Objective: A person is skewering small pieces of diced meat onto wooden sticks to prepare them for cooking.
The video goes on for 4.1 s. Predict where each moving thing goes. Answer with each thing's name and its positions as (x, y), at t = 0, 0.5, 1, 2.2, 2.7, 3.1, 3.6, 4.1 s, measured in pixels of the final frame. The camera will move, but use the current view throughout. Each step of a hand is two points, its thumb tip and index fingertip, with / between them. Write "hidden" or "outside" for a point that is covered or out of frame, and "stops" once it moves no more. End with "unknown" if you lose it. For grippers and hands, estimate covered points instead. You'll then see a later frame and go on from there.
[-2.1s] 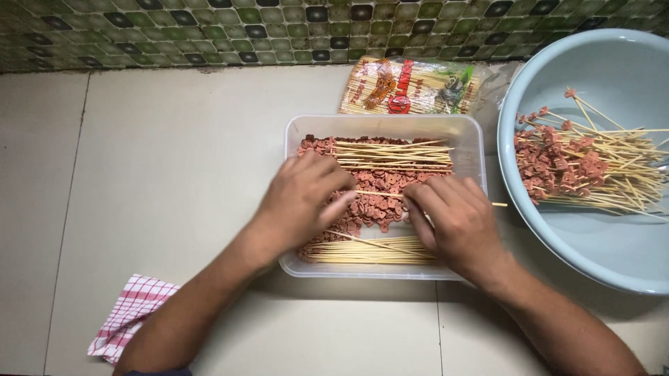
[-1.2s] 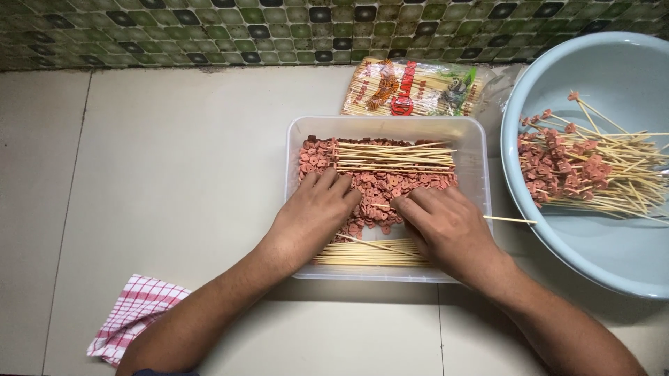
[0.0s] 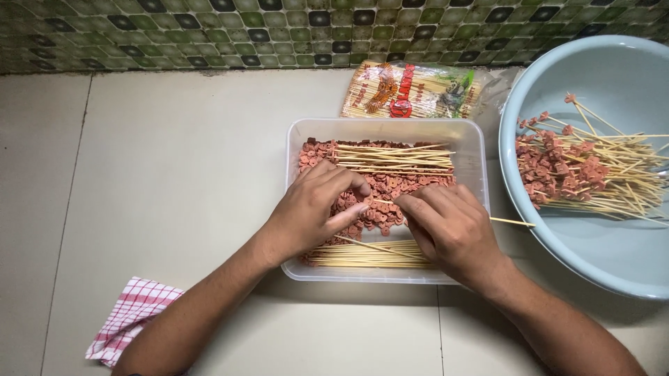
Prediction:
wooden skewer: (452, 212) (449, 213) (445, 213) (387, 156) (389, 156) hidden hidden hidden
small pink meat slice: (368, 202) (369, 205) (371, 207) (329, 155) (330, 156) hidden hidden hidden
left hand: (362, 206)/(366, 190) (362, 208)/(364, 198) (364, 212)/(363, 201) (314, 155)/(319, 151) (311, 155)/(321, 149) (319, 158)/(327, 150) (351, 225)/(350, 217) (346, 235)/(346, 224)
right hand: (405, 209)/(397, 203) (406, 212)/(396, 206) (402, 212)/(391, 204) (414, 188)/(409, 161) (414, 193)/(408, 157) (413, 189)/(406, 157) (392, 220)/(383, 210) (396, 242)/(394, 235)

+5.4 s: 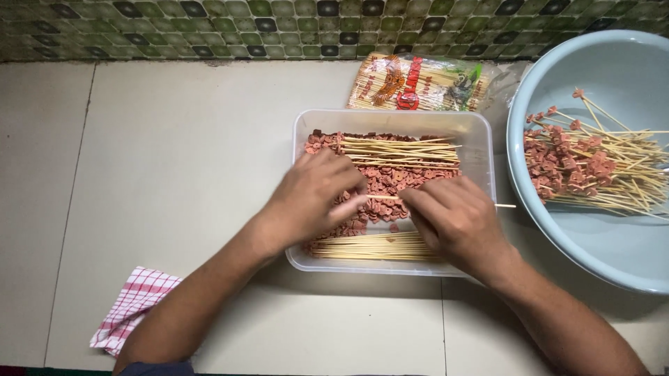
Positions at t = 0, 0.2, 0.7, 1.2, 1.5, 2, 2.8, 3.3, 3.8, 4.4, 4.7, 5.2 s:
wooden skewer: (432, 202) (439, 198) (456, 206) (456, 206) (453, 205) (453, 204) (454, 204) (451, 204) (448, 200) (395, 158) stops
small pink meat slice: hidden hidden hidden hidden hidden (370, 191) (374, 193) (371, 196) (370, 192) (328, 151) (331, 152) hidden
left hand: (360, 198)/(360, 186) (355, 190)/(352, 183) (341, 208)/(353, 193) (341, 203)/(350, 195) (357, 195)/(357, 187) (359, 190)/(362, 184) (362, 194)/(365, 183) (364, 201)/(366, 188) (363, 194)/(364, 183) (316, 150)/(318, 147) (321, 156)/(320, 154) (319, 159)/(321, 159)
right hand: (411, 204)/(405, 198) (411, 201)/(408, 192) (409, 209)/(399, 199) (408, 206)/(398, 199) (410, 202)/(400, 194) (408, 201)/(399, 194) (409, 202)/(401, 194) (410, 204)/(399, 197) (409, 202)/(401, 192) (427, 178)/(412, 161) (421, 181)/(411, 164) (414, 189)/(412, 166)

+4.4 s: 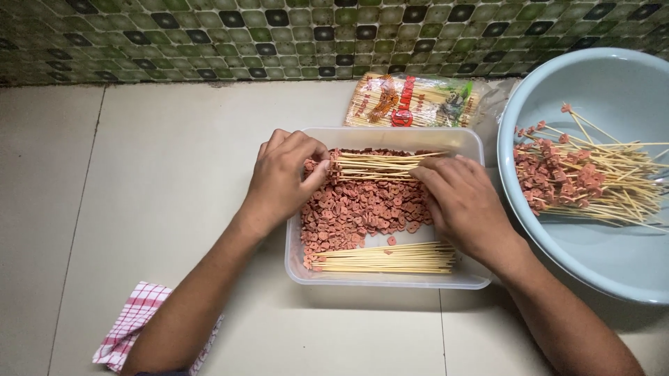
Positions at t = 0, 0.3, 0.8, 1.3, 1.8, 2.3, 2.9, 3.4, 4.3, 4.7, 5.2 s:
wooden skewer: hidden hidden hidden hidden hidden hidden hidden (386, 247) (412, 197) (428, 194) (471, 206)
left hand: (322, 163)/(324, 160) (326, 169)/(325, 167) (324, 172)/(326, 171) (323, 169)/(327, 169) (361, 206)/(358, 195) (358, 245)/(357, 230) (349, 259)/(347, 235) (350, 255)/(347, 239) (361, 213)/(363, 199) (352, 203)/(352, 197) (366, 225)/(365, 209)
right hand: (428, 190)/(414, 173) (423, 193)/(412, 176) (416, 200)/(413, 178) (415, 205)/(411, 179) (407, 213)/(400, 193) (403, 245)/(402, 235) (408, 248)/(404, 237) (411, 246)/(410, 241) (420, 199)/(420, 196) (422, 195)/(420, 191) (418, 208)/(414, 199)

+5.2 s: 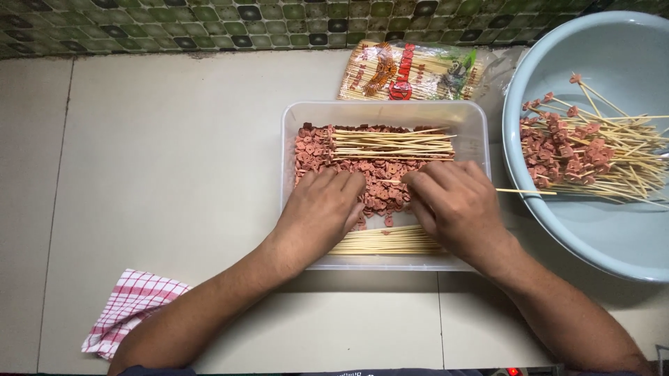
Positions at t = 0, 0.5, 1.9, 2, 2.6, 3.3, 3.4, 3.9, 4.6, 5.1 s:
wooden skewer: (468, 187) (466, 188) (458, 190) (458, 191) (454, 191) (455, 190) (456, 190) (451, 189) (389, 156) (386, 149)
small pink meat slice: hidden hidden (371, 189) (371, 189) (374, 191) (376, 189) (376, 188) (373, 188) (324, 148) hidden
left hand: (358, 209)/(356, 191) (349, 217)/(359, 215) (369, 197)/(372, 176) (370, 198)/(372, 177) (376, 203)/(373, 183) (382, 212)/(379, 177) (375, 201)/(372, 174) (368, 194)/(365, 185) (318, 149)/(318, 142) (312, 148)/(315, 143)
right hand: (412, 190)/(407, 180) (409, 188)/(404, 180) (407, 193)/(401, 189) (407, 194)/(402, 189) (405, 197)/(396, 190) (405, 195)/(398, 190) (406, 191)/(400, 188) (403, 192)/(399, 188) (427, 164)/(421, 161) (417, 176)/(407, 155)

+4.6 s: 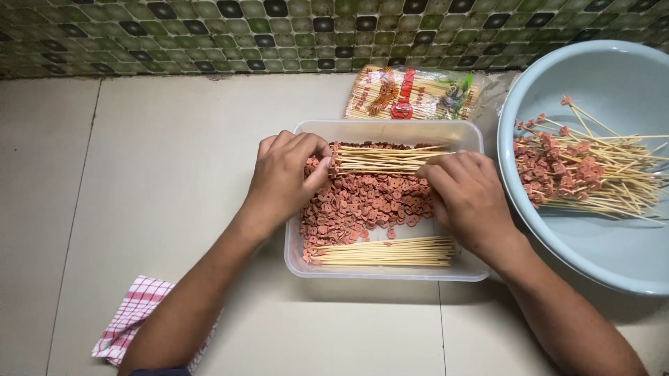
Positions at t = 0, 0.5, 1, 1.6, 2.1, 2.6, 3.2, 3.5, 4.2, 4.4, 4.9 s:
wooden skewer: hidden hidden hidden hidden hidden hidden hidden hidden (390, 221) (395, 208) (412, 195)
left hand: (326, 162)/(327, 157) (321, 162)/(324, 158) (320, 161)/(323, 158) (355, 192)/(354, 184) (363, 243)/(363, 231) (355, 250)/(353, 235) (349, 252)/(347, 237) (350, 247)/(346, 237) (361, 238)/(358, 229) (367, 220)/(365, 212) (351, 196)/(348, 195)
right hand: (429, 178)/(424, 175) (420, 190)/(411, 170) (419, 192)/(410, 171) (419, 189)/(411, 174) (404, 229)/(398, 223) (402, 251)/(398, 239) (407, 249)/(399, 237) (410, 246)/(401, 239) (406, 224)/(409, 220) (401, 213)/(400, 204) (414, 196)/(410, 192)

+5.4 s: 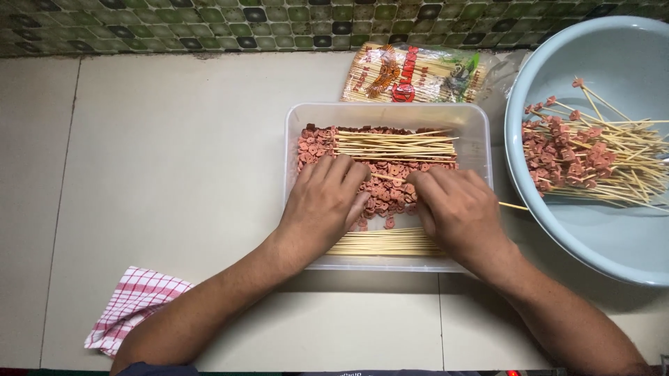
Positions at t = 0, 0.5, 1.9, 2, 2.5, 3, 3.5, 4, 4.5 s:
wooden skewer: (451, 192) (453, 190) (448, 194) (448, 193) (445, 193) (442, 196) (441, 193) (401, 160) (391, 150)
small pink meat slice: hidden hidden (367, 173) (367, 173) (366, 176) (370, 183) (367, 182) (340, 156) (329, 147)
left hand: (367, 195)/(362, 176) (374, 206)/(380, 190) (357, 181)/(367, 166) (359, 182)/(367, 167) (357, 184)/(365, 170) (362, 190)/(370, 173) (358, 190)/(360, 180) (332, 157)/(335, 153) (319, 146)/(320, 142)
right hand: (421, 188)/(414, 180) (427, 189)/(416, 172) (427, 192)/(415, 183) (426, 191)/(416, 184) (422, 193)/(411, 184) (420, 195)/(406, 186) (417, 193)/(405, 185) (437, 169)/(423, 166) (419, 179)/(405, 151)

